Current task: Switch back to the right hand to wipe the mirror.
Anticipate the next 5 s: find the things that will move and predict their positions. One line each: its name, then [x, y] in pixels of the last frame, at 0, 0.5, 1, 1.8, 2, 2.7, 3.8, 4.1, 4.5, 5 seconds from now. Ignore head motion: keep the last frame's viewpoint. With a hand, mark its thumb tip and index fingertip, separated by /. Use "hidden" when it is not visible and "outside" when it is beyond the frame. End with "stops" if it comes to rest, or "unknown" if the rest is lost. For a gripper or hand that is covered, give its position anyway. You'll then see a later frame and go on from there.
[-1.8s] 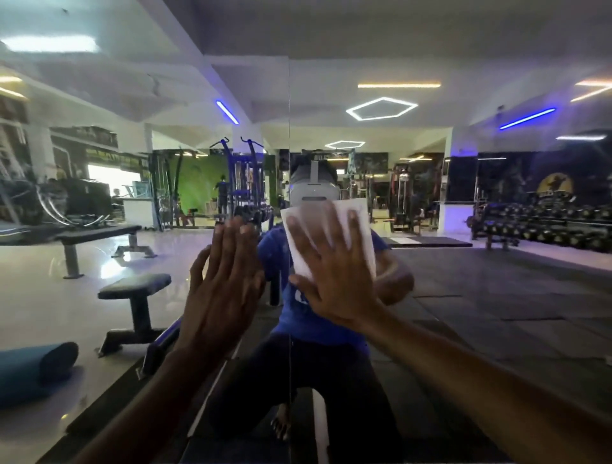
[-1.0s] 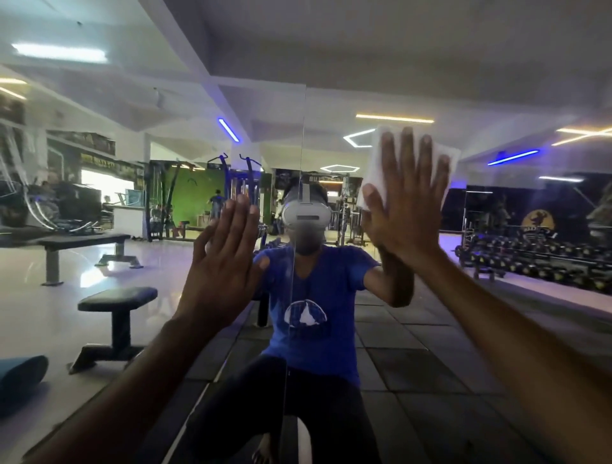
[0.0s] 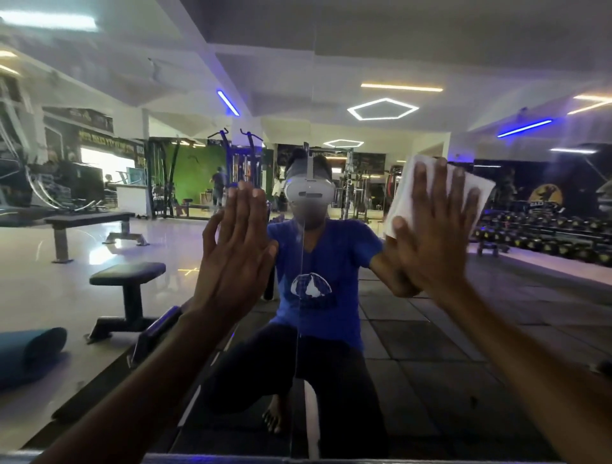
folded white paper towel: [438, 206] [429, 211] [421, 171] [375, 234] [374, 242] [404, 190] [341, 255] [424, 273] [381, 372] [445, 423]
left hand: [266, 240]/[252, 194] [273, 246]/[265, 200] [278, 247]/[266, 201] [279, 247]/[267, 201] [280, 247]/[266, 201] [281, 249]/[266, 202] [272, 255]/[263, 208] [275, 311]/[264, 265] [234, 402]/[217, 359] [272, 449]/[241, 410]
right hand: [396, 212]/[423, 167] [391, 220]/[417, 169] [373, 180]/[408, 133] [332, 255]/[353, 202] [323, 254]/[359, 200] [359, 197]/[394, 155] [307, 273]/[313, 225] [384, 264]/[428, 236] [345, 381]/[364, 341] [412, 417]/[454, 402]

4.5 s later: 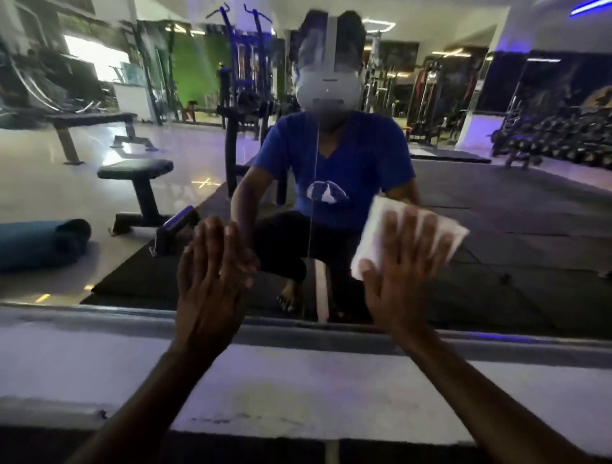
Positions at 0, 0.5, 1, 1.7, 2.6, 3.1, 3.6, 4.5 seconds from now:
folded white paper towel: [406, 245] [468, 300] [423, 313] [205, 300] [66, 270] [83, 223] [166, 83] outside
left hand: [243, 270]/[221, 225] [284, 314]/[250, 278] [269, 294]/[224, 254] [118, 319]/[131, 273] outside outside outside outside
right hand: [363, 254]/[390, 212] [432, 293]/[481, 281] [396, 297]/[440, 300] [164, 324]/[184, 277] [42, 293]/[56, 248] [58, 244]/[71, 190] [123, 56]/[174, 11] outside

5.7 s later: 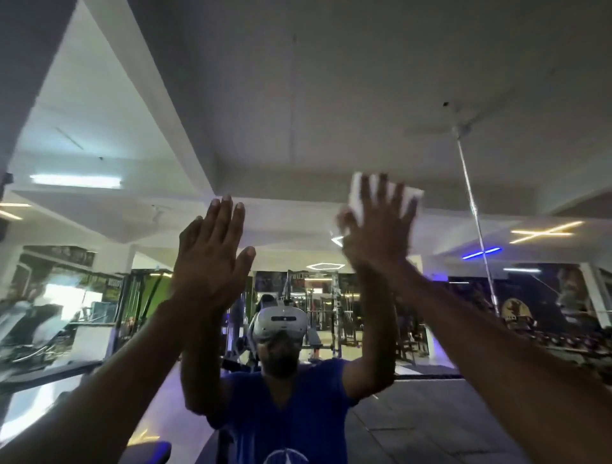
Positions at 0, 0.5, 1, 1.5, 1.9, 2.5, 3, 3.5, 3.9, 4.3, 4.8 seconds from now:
folded white paper towel: [383, 211] [376, 229] [350, 250] [386, 237] [402, 237] [412, 205] [426, 208] [368, 215] [365, 184] [404, 184] [437, 257]
left hand: [248, 246]/[236, 205] [248, 245]/[236, 205] [249, 246]/[237, 203] [250, 247]/[238, 205] [252, 246]/[236, 203] [258, 250]/[237, 204] [258, 249]/[236, 205] [260, 249]/[238, 205] [260, 250]/[237, 201] [259, 251]/[239, 201] [238, 257]/[232, 218]
right hand: [339, 208]/[358, 177] [332, 230]/[351, 192] [314, 250]/[325, 208] [354, 239]/[369, 200] [369, 238]/[381, 203] [382, 201]/[391, 175] [391, 205]/[406, 179] [326, 226]/[337, 186] [321, 182]/[341, 151] [380, 180]/[384, 153] [403, 250]/[411, 220]

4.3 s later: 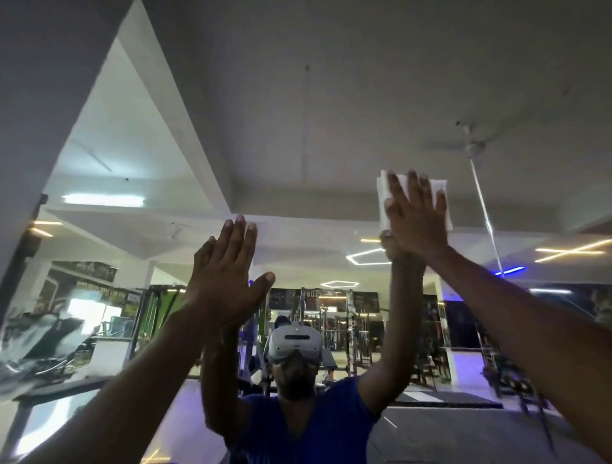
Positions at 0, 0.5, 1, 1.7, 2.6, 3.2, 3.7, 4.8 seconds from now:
folded white paper towel: [414, 204] [449, 277] [409, 294] [347, 264] [324, 192] [349, 238] [353, 336] [419, 412]
left hand: [269, 270]/[250, 221] [249, 275]/[243, 237] [234, 327]/[231, 286] [188, 351]/[188, 305] [170, 292]/[149, 243] [163, 290]/[146, 241] [221, 342]/[215, 293] [293, 407]/[283, 347]
right hand: [389, 200]/[393, 173] [414, 270]/[422, 240] [368, 302]/[372, 259] [303, 259]/[333, 225] [293, 202]/[299, 175] [330, 254]/[331, 219] [331, 346]/[324, 299] [385, 437]/[384, 376]

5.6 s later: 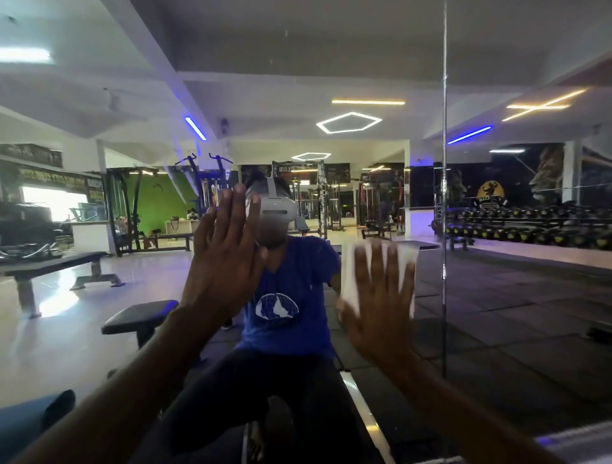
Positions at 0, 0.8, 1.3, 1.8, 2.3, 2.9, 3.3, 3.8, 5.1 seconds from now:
folded white paper towel: [379, 279] [362, 346] [272, 294] [272, 330] [298, 409] [354, 452] [357, 453] [315, 459] outside
left hand: [261, 243]/[250, 196] [250, 251]/[248, 203] [151, 281]/[143, 232] [176, 312]/[171, 267] [224, 407]/[211, 364] [253, 459]/[223, 417] [255, 462]/[220, 421] outside/[219, 434] outside
right hand: [339, 290]/[363, 246] [322, 344]/[336, 297] [242, 306]/[235, 259] [240, 344]/[236, 294] [266, 427]/[266, 376] [320, 457]/[343, 410] [341, 437]/[378, 422] outside/[313, 420] outside/[19, 451]

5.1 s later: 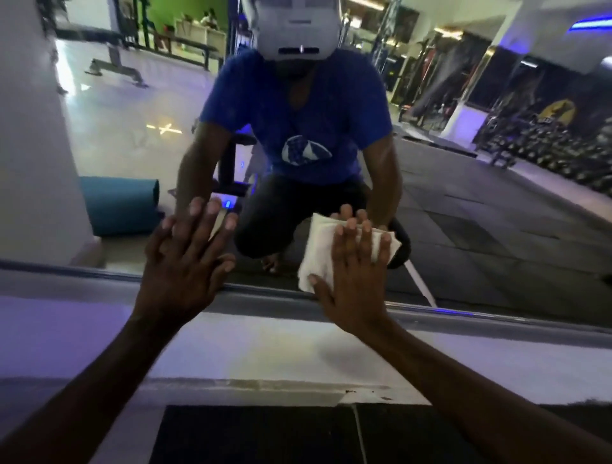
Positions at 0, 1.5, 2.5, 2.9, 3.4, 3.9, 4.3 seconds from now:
folded white paper towel: [347, 259] outside outside outside outside outside hidden
left hand: [227, 253]/[224, 212] outside outside outside outside unknown
right hand: [317, 264]/[352, 218] outside outside outside outside outside unknown

